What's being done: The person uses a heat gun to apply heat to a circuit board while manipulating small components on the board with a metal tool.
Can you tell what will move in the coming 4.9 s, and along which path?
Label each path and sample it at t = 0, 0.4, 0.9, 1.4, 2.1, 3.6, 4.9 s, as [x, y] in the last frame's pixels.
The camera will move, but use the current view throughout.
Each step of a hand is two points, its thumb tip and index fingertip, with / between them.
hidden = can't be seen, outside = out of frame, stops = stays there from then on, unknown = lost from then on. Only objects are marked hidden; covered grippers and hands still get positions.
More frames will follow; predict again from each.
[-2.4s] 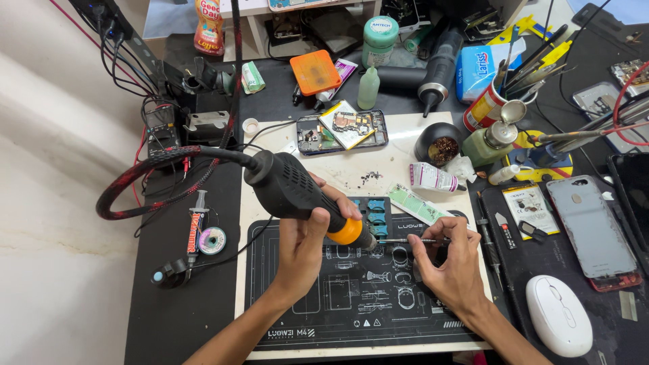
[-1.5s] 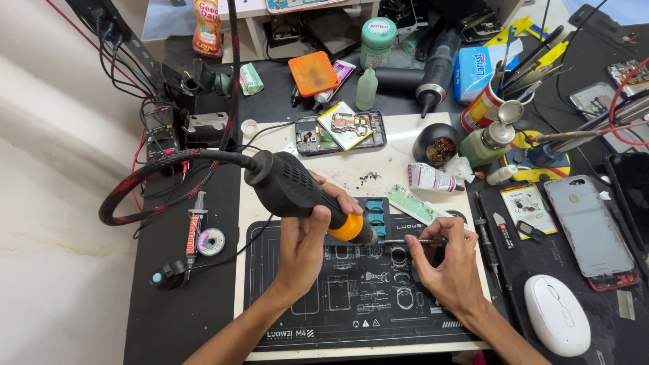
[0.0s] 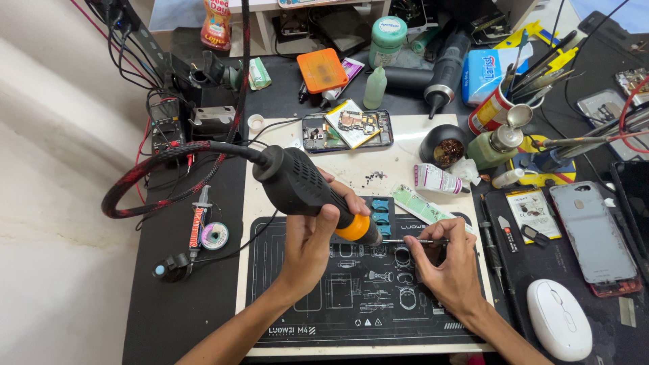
metal tweezers: [420, 241] [420, 240] [427, 239] [437, 241] [471, 269] [454, 251] [421, 246]
right hand: [408, 242]/[434, 236] [408, 242]/[432, 236] [429, 244]/[422, 235] [439, 250]/[444, 239] [461, 265]/[465, 252] [448, 254]/[452, 242] [426, 249]/[427, 246]

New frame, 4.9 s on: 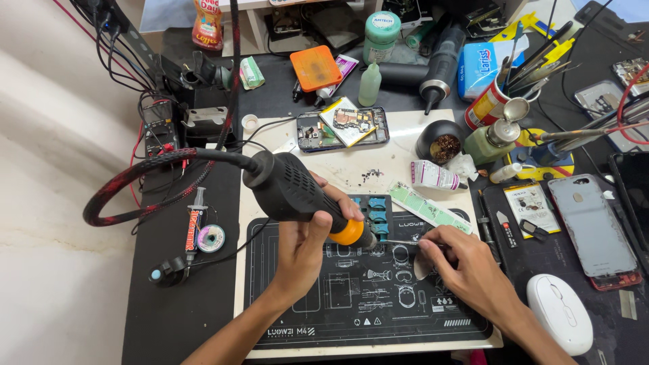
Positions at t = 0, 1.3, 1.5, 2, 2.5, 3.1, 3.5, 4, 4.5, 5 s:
left hand: [323, 214]/[327, 184] [324, 210]/[326, 184] [322, 209]/[326, 181] [317, 209]/[322, 181] [317, 207]/[324, 182] [319, 206]/[325, 181] [314, 205]/[321, 181] [314, 204]/[321, 181] [316, 204]/[323, 181] [310, 202]/[317, 177]
right hand: [424, 246]/[425, 243] [410, 241]/[414, 241] stops

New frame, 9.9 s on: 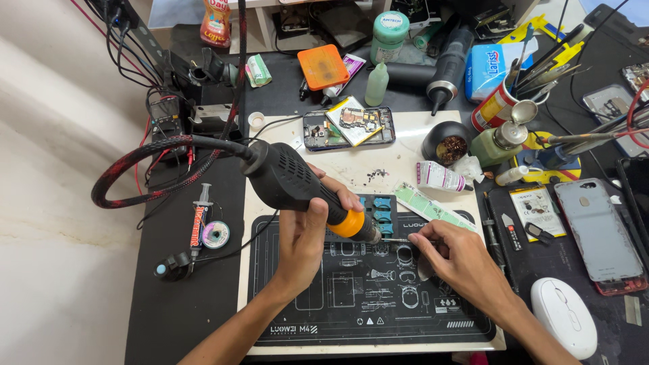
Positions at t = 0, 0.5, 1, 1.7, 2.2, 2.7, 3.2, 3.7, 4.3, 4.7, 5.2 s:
metal tweezers: [418, 241] [417, 242] [419, 241] [417, 242] [418, 243] [418, 244] [417, 241] [418, 241] [425, 238] [427, 236] [431, 224]
right hand: [414, 241]/[419, 241] [414, 242]/[421, 241] [413, 242]/[422, 244] [414, 243]/[420, 244] [414, 244]/[420, 245] [414, 243]/[419, 248] [414, 243]/[419, 242] [413, 242]/[419, 241] [422, 236]/[427, 241] [425, 235]/[430, 238] [433, 227]/[433, 220]

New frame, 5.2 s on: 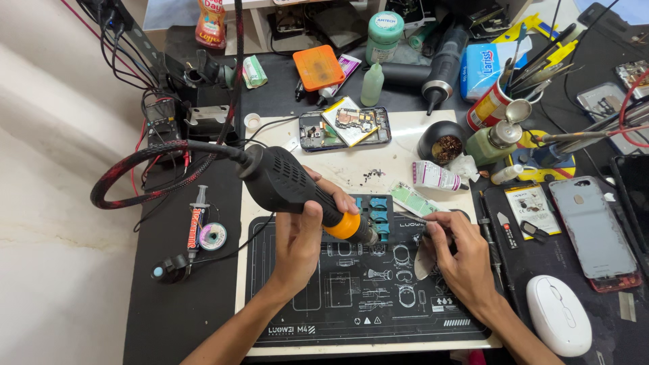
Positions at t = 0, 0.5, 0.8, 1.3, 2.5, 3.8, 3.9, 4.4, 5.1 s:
metal tweezers: [428, 223] [427, 219] [427, 218] [425, 222] [415, 243] stops
right hand: [430, 226]/[430, 219] [428, 226]/[433, 211] [428, 226]/[436, 213] [425, 228]/[426, 215] [413, 244]/[413, 240] stops

